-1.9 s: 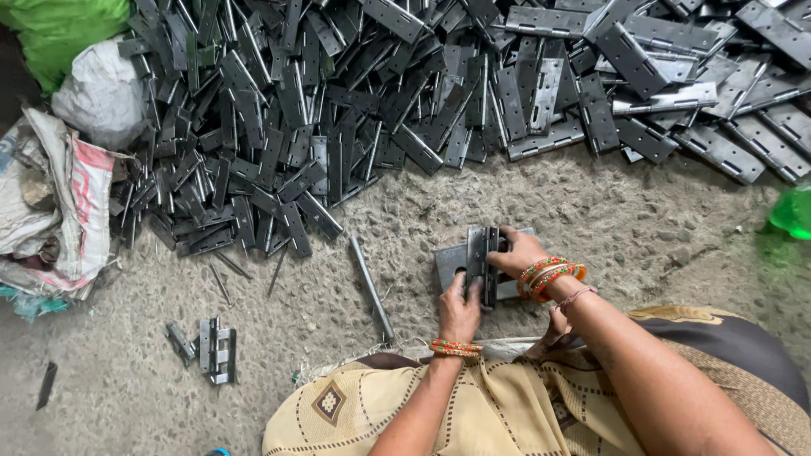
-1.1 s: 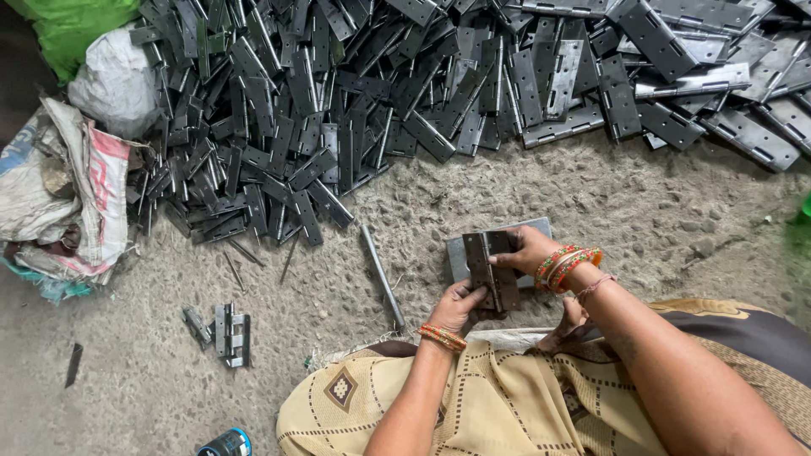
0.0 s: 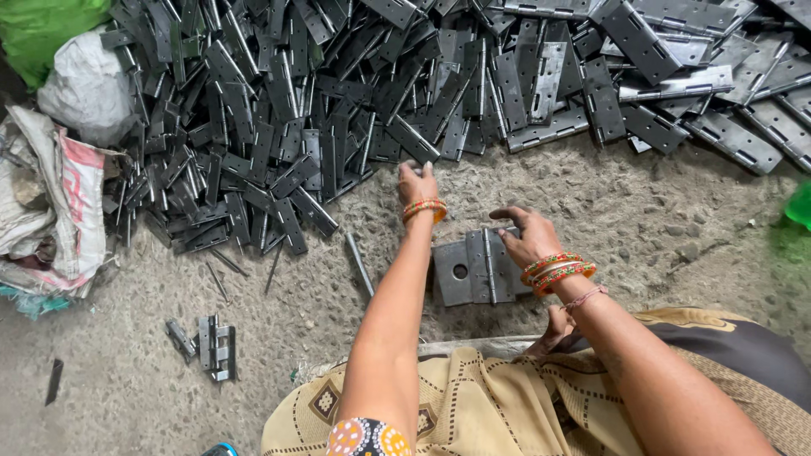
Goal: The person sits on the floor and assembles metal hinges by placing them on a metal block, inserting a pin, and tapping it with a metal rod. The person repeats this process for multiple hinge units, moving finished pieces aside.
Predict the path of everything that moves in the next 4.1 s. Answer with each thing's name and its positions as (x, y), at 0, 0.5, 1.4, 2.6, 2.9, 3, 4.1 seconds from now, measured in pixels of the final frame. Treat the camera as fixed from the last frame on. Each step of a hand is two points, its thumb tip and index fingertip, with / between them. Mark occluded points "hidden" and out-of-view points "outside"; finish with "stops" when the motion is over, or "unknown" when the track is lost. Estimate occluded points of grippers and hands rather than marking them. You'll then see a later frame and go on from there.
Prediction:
steel hinge: (413, 139) (406, 133) (411, 190) (427, 227) (453, 242) (447, 239) (487, 226)
left hand: (428, 164)/(415, 166) (430, 147)/(399, 151) (413, 194)/(418, 192) (434, 243)/(419, 238) (452, 262)/(440, 258) (448, 255)/(438, 252) (478, 254)/(474, 242)
right hand: (498, 231)/(491, 215) (494, 228)/(487, 212) (497, 228)/(490, 213) (493, 229)/(487, 214) (493, 228)/(486, 213) (493, 228)/(487, 213) (467, 236)/(489, 212)

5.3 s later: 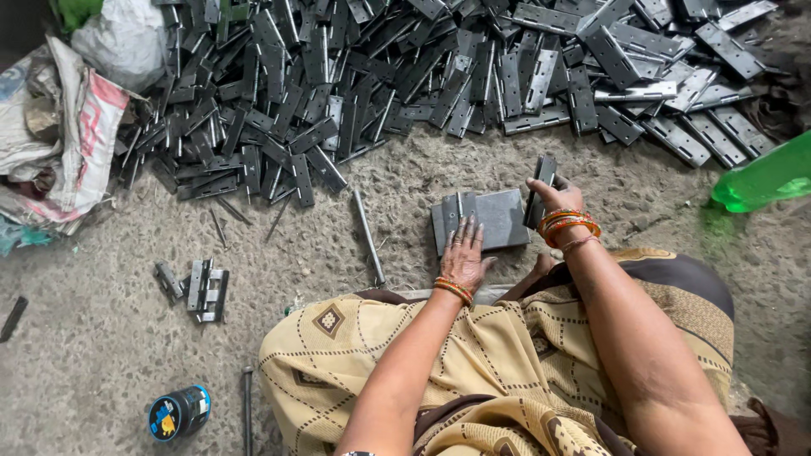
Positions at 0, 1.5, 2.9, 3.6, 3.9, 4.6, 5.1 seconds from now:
metal rod: (367, 237) (366, 218) (541, 185) (457, 235) (459, 231) (496, 214) (485, 214)
steel hinge: (541, 190) (536, 192) (524, 194) (527, 195) (525, 181) (502, 195) (498, 202)
left hand: (491, 259)/(479, 222) (382, 226)/(380, 236) (507, 210)/(511, 192) (445, 262)/(440, 249) (449, 256)/(444, 247) (491, 241)/(482, 250) (493, 232)/(489, 234)
right hand: (530, 179)/(536, 179) (537, 197)/(550, 184) (526, 212)/(536, 202) (523, 215)/(541, 203) (520, 205)/(537, 186) (515, 213)/(522, 204) (512, 219)/(520, 210)

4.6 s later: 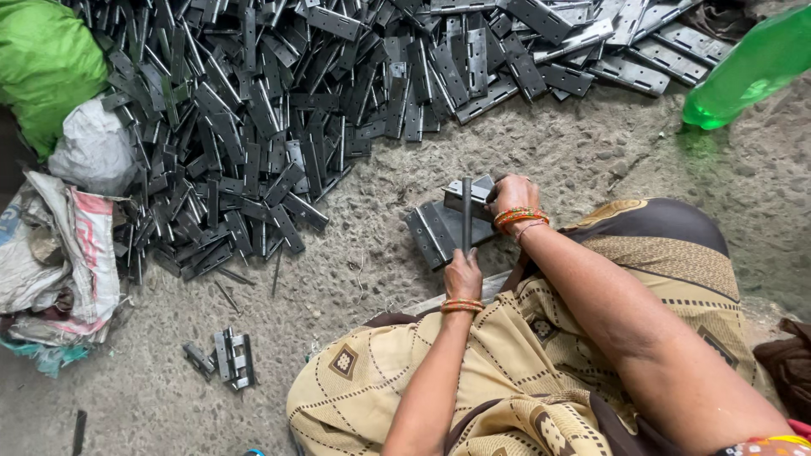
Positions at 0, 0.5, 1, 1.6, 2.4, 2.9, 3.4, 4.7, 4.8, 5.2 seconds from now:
metal rod: (466, 218) (447, 227) (441, 219) (461, 217) (465, 212) (466, 226) (463, 224) (464, 237) (453, 222) (377, 254)
steel hinge: (470, 195) (470, 202) (473, 201) (482, 206) (487, 197) (487, 191) (491, 193) (491, 206) (488, 196) (476, 208)
left hand: (473, 244)/(468, 254) (465, 239)/(464, 241) (466, 248)/(466, 251) (475, 247)/(469, 252) (467, 244)/(464, 256) (463, 263)/(458, 275) (458, 265)/(453, 276) (458, 264)/(448, 273) (447, 258)/(442, 268) (394, 269)/(402, 279)
right hand: (488, 208)/(493, 198) (488, 214)/(493, 203) (491, 216)/(502, 197) (491, 220)/(507, 201) (497, 212)/(518, 202) (498, 212)/(524, 204) (499, 214)/(525, 206) (501, 212)/(528, 205) (501, 212)/(526, 205) (485, 214)/(503, 203)

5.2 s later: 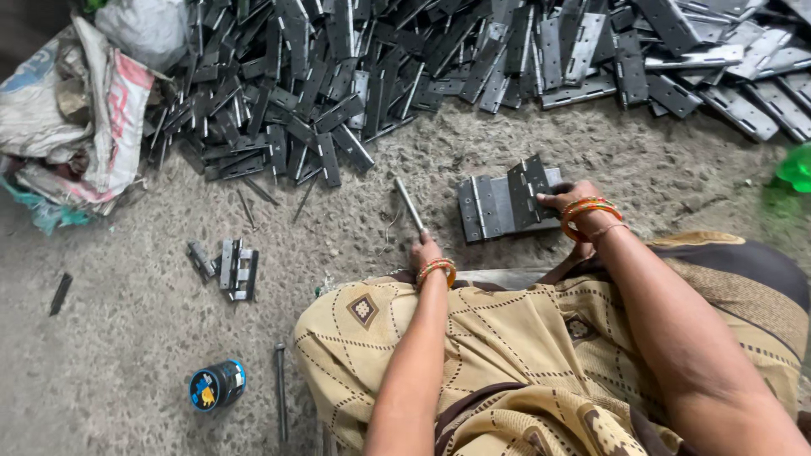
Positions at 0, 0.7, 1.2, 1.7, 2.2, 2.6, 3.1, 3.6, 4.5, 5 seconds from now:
metal rod: (412, 209) (443, 195) stops
steel hinge: (479, 209) (483, 212) (507, 217) stops
steel hinge: (530, 191) (508, 198) (516, 197) (531, 193) stops
steel hinge with protruding pin: (483, 70) (483, 70) (483, 70) (483, 70) (483, 70) (483, 70) (482, 68) (473, 141) (475, 184) (463, 177)
left hand: (423, 229)/(426, 241) (478, 222)/(462, 208) (503, 228)/(494, 206) (492, 210)/(491, 200) (483, 165)/(480, 157) (482, 106)/(471, 93) (472, 102)/(457, 85) (459, 147)/(462, 150) (474, 202)/(463, 200) (463, 202)/(453, 195)
right hand: (539, 200)/(558, 195) (520, 208)/(522, 208) (528, 205)/(533, 203) (541, 217)/(556, 205) (563, 173)/(561, 162) (550, 175)/(542, 164) (547, 170)/(541, 161) (539, 177)/(534, 168) (545, 183)/(540, 176) (538, 189)/(532, 183)

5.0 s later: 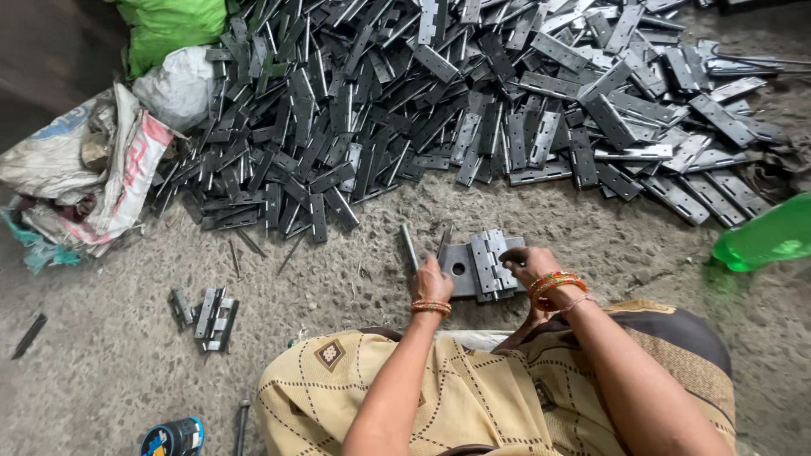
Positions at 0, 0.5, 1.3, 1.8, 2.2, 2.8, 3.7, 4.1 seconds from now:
metal rod: (411, 251) (411, 251) (411, 251) (411, 251) (411, 251) (428, 261) (447, 243) (633, 182)
steel hinge: (493, 261) (494, 257) (495, 251) (467, 260) (478, 264) stops
steel hinge with protruding pin: (442, 250) (493, 248) (564, 235) (556, 241) (560, 254) (558, 257) (553, 247) (557, 250)
left hand: (443, 271)/(434, 265) (500, 279)/(490, 272) (516, 294)/(524, 269) (495, 299)/(492, 273) (437, 287)/(428, 279) (448, 298)/(430, 282) (443, 267)/(440, 272) (568, 227)/(564, 213)
right hand: (507, 264)/(503, 259) (500, 248)/(506, 249) (553, 230)/(568, 222) (545, 255)/(570, 240) (549, 266)/(574, 257) (546, 270)/(573, 256) (553, 262)/(563, 257) (551, 262)/(562, 259)

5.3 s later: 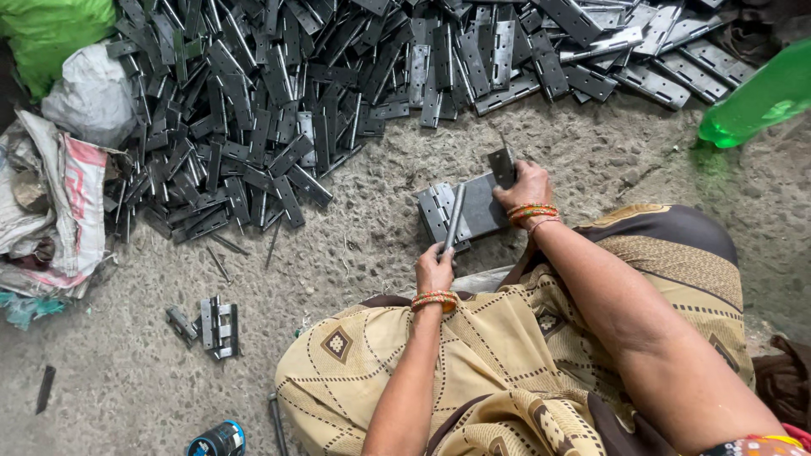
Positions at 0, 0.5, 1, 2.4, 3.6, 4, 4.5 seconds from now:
metal rod: (454, 220) (454, 205) (466, 207) (400, 235) stops
steel hinge with protruding pin: (503, 167) (488, 202) (494, 188) (465, 219) (456, 209) (458, 209) (456, 215)
left hand: (450, 248)/(449, 244) (464, 236)/(458, 227) (462, 237)/(459, 242) (473, 238)/(457, 233) (459, 223)/(432, 211) (460, 230)/(435, 216) (461, 236)/(433, 227)
right hand: (495, 190)/(512, 170) (509, 188)/(519, 172) (501, 208)/(516, 186) (486, 234)/(490, 225) (477, 222)/(482, 199) (474, 226)/(489, 208) (468, 229)/(480, 224)

